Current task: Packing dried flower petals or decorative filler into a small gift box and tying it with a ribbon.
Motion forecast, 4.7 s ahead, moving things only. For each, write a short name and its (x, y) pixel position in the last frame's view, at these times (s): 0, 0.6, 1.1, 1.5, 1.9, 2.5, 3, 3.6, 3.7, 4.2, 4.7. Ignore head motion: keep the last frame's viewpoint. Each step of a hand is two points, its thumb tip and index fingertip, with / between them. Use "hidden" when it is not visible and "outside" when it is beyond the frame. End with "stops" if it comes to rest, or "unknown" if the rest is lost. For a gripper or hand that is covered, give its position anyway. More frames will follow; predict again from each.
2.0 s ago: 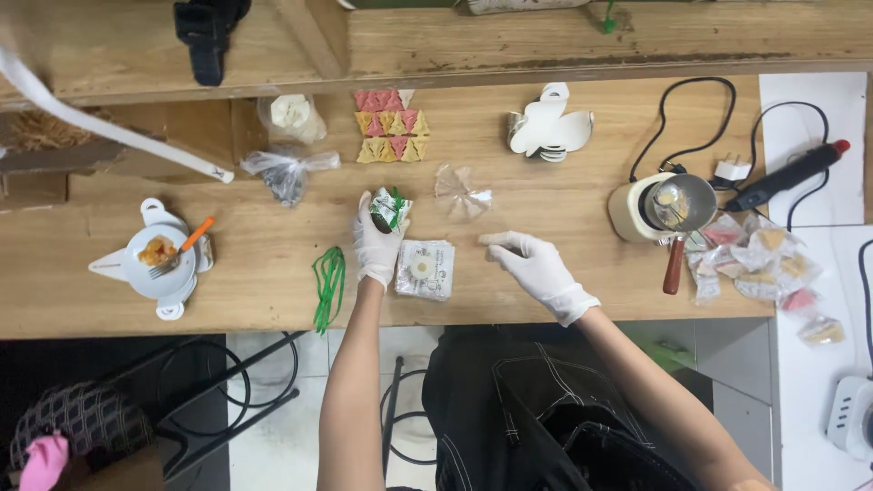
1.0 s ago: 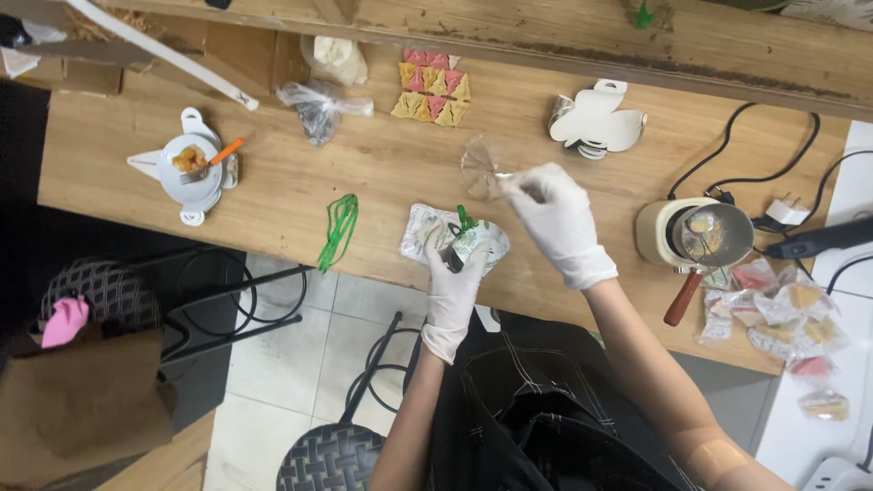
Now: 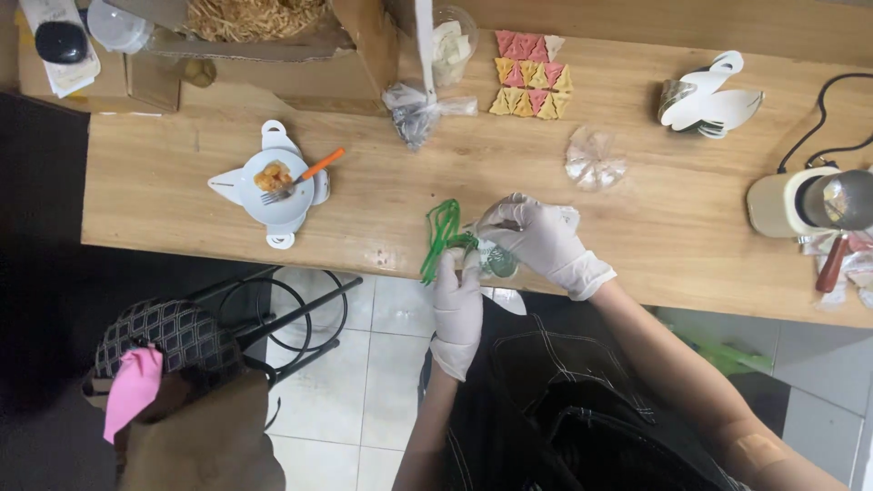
leaf-patterned small gift box: (494, 256) (425, 213) (404, 214) (412, 205) (424, 203) (416, 202) (408, 199) (409, 190) (410, 190) (388, 209) (302, 256)
single green ribbon: (464, 243) (412, 234) (397, 242) (404, 233) (421, 221) (417, 221) (428, 206) (423, 193) (428, 193) (434, 193) hidden
left hand: (481, 261)/(476, 257) (438, 251)/(427, 238) (429, 254)/(418, 244) (435, 245)/(419, 240) (440, 233)/(423, 231) (435, 231)/(419, 231) (428, 224)/(419, 220) (434, 223)/(424, 216) (433, 222)/(422, 217) (412, 233)/(404, 228) (322, 267)/(315, 273)
right hand: (486, 239)/(480, 232) (439, 246)/(445, 230) (432, 245)/(431, 233) (439, 231)/(444, 226) (459, 215)/(461, 211) (443, 225)/(450, 223) (454, 205)/(453, 195) (440, 207)/(445, 207) (444, 208)/(447, 207) (474, 170)/(473, 170) (450, 257)/(450, 248)

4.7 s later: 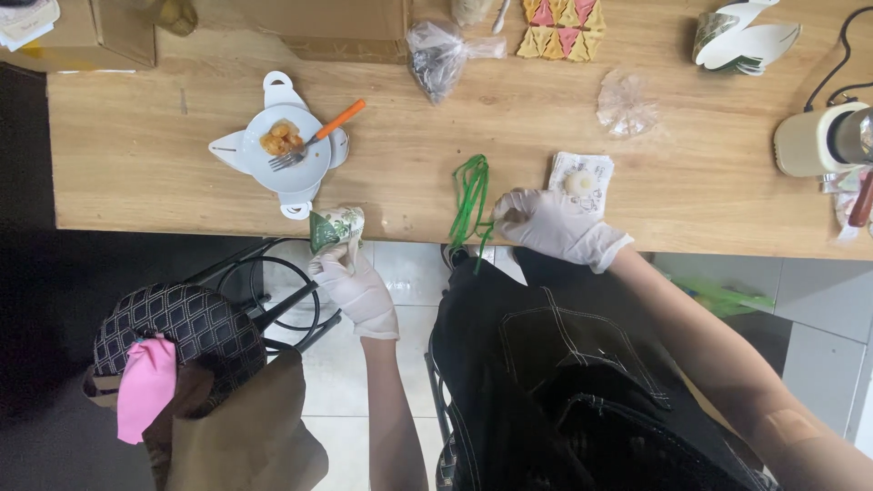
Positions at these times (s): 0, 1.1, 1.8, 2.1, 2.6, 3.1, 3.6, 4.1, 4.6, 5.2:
leaf-patterned small gift box: (336, 230) (649, 203) (706, 199) (720, 203) (714, 182) (718, 182) (693, 175) (689, 181) (694, 193) (689, 185)
left hand: (359, 242)/(351, 249) (646, 215)/(631, 183) (696, 217)/(680, 199) (698, 223)/(684, 203) (677, 190)/(685, 181) (693, 190)/(676, 186) (664, 192)/(660, 179) (651, 196)/(644, 192) (657, 209)/(655, 203) (664, 192)/(655, 198)
right hand: (504, 228)/(501, 218) (667, 219)/(672, 206) (710, 203)/(711, 202) (722, 211)/(721, 189) (720, 201)/(716, 194) (725, 202)/(722, 184) (726, 186)/(714, 186) (728, 185)/(715, 171) (715, 206)/(710, 191) (709, 202)/(712, 194)

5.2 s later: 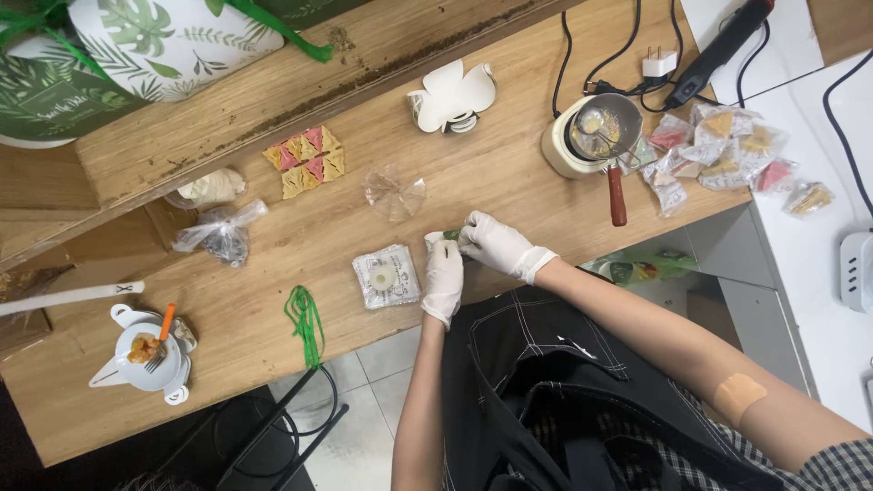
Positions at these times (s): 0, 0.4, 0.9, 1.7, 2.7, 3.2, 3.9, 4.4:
leaf-patterned small gift box: (452, 240) (449, 242) (457, 245) (466, 248) (468, 232) stops
clump of shredded paper filler: hidden (447, 247) (446, 248) (444, 249) (454, 243) (466, 234) (450, 251) (360, 297)
small clear plastic packet: hidden hidden hidden (468, 227) (471, 218) (560, 185) (694, 116) hidden
left hand: (451, 244)/(454, 248) (436, 246)/(435, 248) (446, 258)/(438, 221) (461, 257)/(427, 229) (433, 234)/(445, 219) (464, 238)/(466, 213) (447, 260)/(441, 240) (367, 312)/(342, 304)
right hand: (462, 253)/(463, 245) (480, 228)/(485, 234) (477, 240)/(457, 209) (479, 227)/(485, 219) (476, 233)/(463, 225) (580, 193)/(557, 182) (684, 129)/(712, 98) (625, 111)/(624, 78)

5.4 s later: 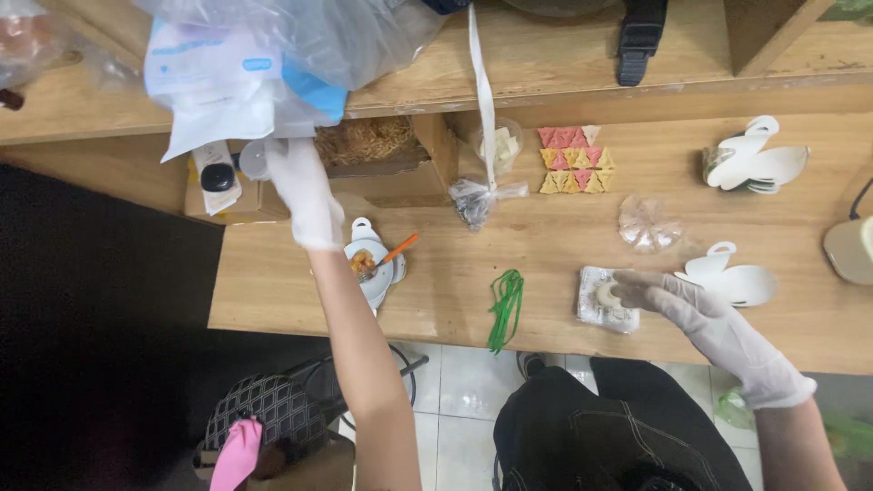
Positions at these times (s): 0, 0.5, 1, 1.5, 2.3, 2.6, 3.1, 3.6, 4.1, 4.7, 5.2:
leaf-patterned small gift box: (726, 280) (726, 280) (726, 280) (726, 280) (750, 262) (870, 141) (781, 149) hidden hidden hidden hidden
stack of unfolded gift boxes: (753, 160) (753, 160) (753, 160) (753, 160) (753, 160) (753, 160) (753, 160) (782, 145) (842, 222) outside outside
left hand: (296, 132)/(285, 121) (728, 349)/(697, 309) (763, 395)/(773, 393) (660, 205)/(658, 197) (707, 268)/(702, 250) (806, 151)/(796, 116) (712, 175)/(692, 151) (662, 261)/(657, 253) (808, 206)/(760, 173) outside outside
right hand: (648, 307)/(625, 288) (753, 225)/(710, 200) (850, 234)/(788, 192) (735, 322)/(752, 279) (812, 276)/(798, 265) outside (831, 158)/(851, 134) (838, 146)/(828, 140) outside outside outside

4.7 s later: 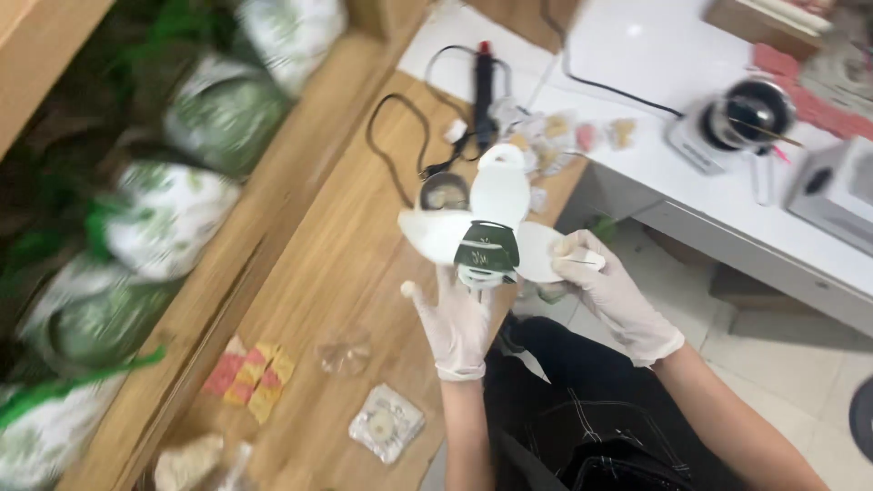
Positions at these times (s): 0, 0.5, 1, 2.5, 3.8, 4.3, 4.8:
stack of unfolded gift boxes: (491, 235) (709, 235) outside outside hidden hidden hidden
left hand: (405, 282)/(446, 240) (713, 213)/(698, 190) outside outside outside/(836, 441) (699, 469)/(668, 464) (568, 398)/(545, 386)
right hand: (556, 263)/(560, 258) (726, 311)/(746, 298) outside outside outside (782, 394)/(746, 388) (583, 370)/(561, 360)

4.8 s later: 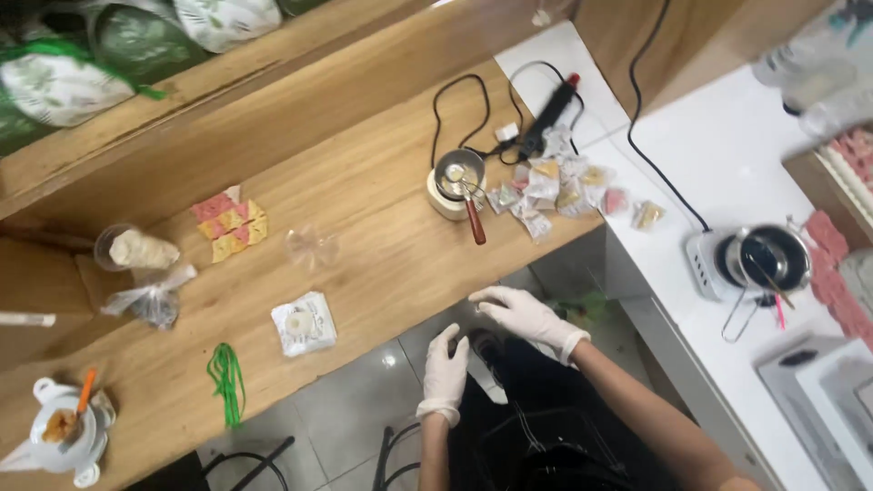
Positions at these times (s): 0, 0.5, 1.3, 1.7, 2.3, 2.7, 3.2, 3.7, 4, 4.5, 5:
bunch of green ribbons: (225, 381) (225, 381) (225, 381) (225, 381) (225, 381) (241, 359) (251, 341) (618, 319) outside outside outside
small white printed sachet: hidden hidden (551, 121) (459, 181) (378, 260) (362, 264) (333, 264) (482, 250) hidden hidden hidden
left hand: (465, 340)/(454, 327) (443, 300)/(425, 300) (572, 187)/(534, 161) (434, 195)/(448, 173) (353, 281)/(344, 278) (243, 352)/(188, 367) (238, 343)/(247, 344) (643, 338)/(646, 328) outside outside outside
right hand: (485, 308)/(474, 298) (537, 231)/(548, 221) (549, 136)/(553, 123) (469, 188)/(459, 176) (389, 256)/(386, 251) (378, 274)/(383, 242) (374, 283)/(371, 259) (668, 335)/(651, 305) outside outside outside

